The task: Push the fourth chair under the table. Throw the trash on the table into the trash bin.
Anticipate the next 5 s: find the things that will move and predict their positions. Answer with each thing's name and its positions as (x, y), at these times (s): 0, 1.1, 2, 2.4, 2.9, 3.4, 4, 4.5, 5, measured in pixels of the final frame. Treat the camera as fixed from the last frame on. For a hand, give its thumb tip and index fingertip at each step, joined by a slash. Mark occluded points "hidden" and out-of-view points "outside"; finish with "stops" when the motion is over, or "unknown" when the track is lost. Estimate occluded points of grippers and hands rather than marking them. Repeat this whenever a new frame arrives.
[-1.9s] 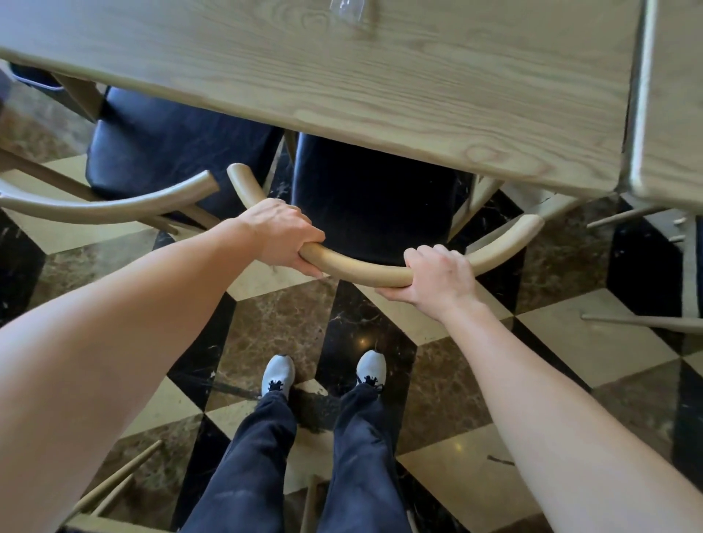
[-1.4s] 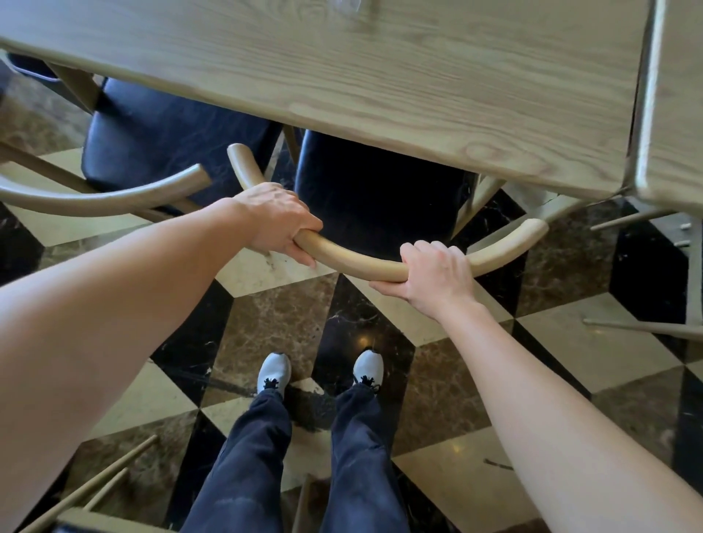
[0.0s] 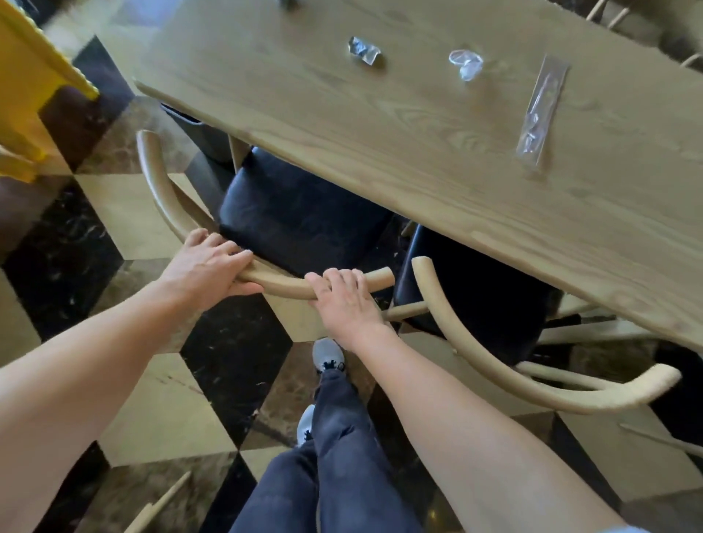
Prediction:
wooden chair with black seat: (291, 231) (295, 229) (252, 207) stops
crumpled green foil wrapper: (288, 3) (288, 3) (288, 3) (288, 3) (288, 3) (288, 3) (288, 3) (274, 11) outside
crumpled blue and silver wrapper: (364, 51) (364, 51) (364, 51) (364, 51) (364, 51) (364, 51) (363, 45) (346, 73) (231, 24)
left hand: (263, 287)/(249, 268) (279, 278)/(263, 265) (20, 105)/outside outside outside outside outside (265, 9)/(274, 9) outside
right hand: (312, 296)/(311, 273) (340, 297)/(339, 278) (121, 152)/(131, 163) (145, 46)/(153, 65) (130, 4)/(133, 22) outside (331, 30)/(342, 28) (331, 54)/(339, 47) (199, 34)/(215, 32)

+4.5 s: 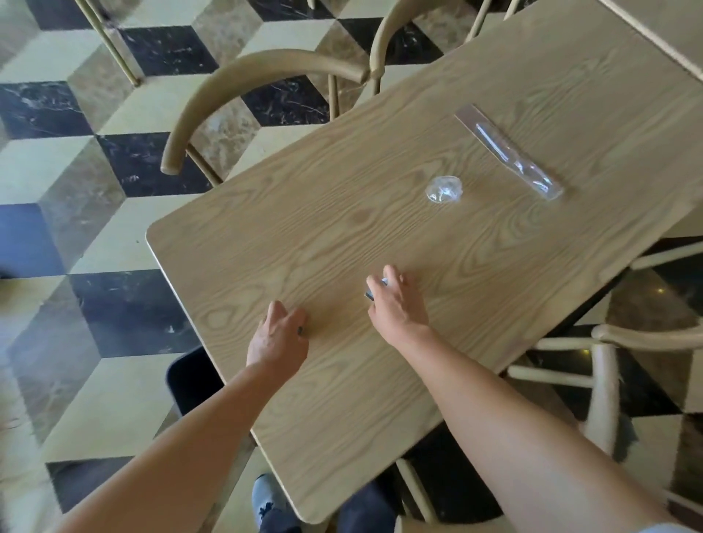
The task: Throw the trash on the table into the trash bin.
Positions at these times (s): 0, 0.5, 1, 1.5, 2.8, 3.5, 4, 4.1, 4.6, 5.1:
crumpled green foil wrapper: (299, 327) (200, 405) (90, 491) (145, 444) hidden hidden hidden hidden hidden hidden
crumpled blue and silver wrapper: (377, 288) (275, 372) (151, 474) (169, 444) hidden hidden hidden hidden hidden hidden
left hand: (296, 338)/(301, 328) (238, 421)/(248, 401) (105, 507)/(98, 485) (151, 455)/(149, 439) (63, 494)/(58, 490) outside outside outside outside outside
right hand: (377, 301)/(372, 290) (295, 421)/(295, 401) (132, 490)/(129, 469) (156, 445)/(160, 430) (110, 495)/(125, 478) outside outside outside outside outside

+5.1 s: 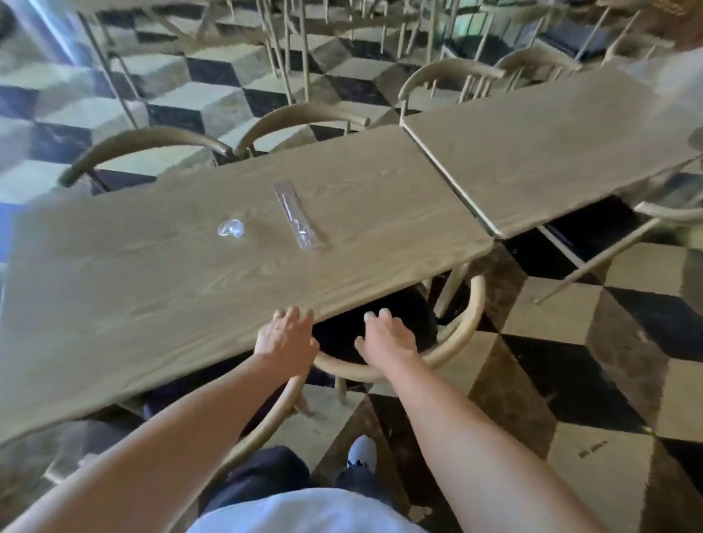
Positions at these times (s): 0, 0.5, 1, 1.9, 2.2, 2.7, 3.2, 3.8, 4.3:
small round clear plastic piece: (231, 229) (231, 229) (231, 229) (247, 280) (261, 312) (252, 361) outside outside outside
long clear plastic sleeve: (297, 214) (297, 214) (293, 216) (277, 265) (283, 286) (260, 332) (22, 486) outside outside
left hand: (314, 335)/(307, 323) (263, 312)/(253, 302) (242, 247)/(235, 235) (245, 276)/(240, 268) (260, 315)/(253, 301) (252, 370)/(241, 348) outside outside outside
right hand: (359, 335)/(367, 323) (324, 290)/(329, 286) (301, 244)/(309, 235) (301, 293)/(303, 276) (312, 317)/(315, 298) (306, 350)/(299, 329) (85, 491)/(63, 459) outside outside

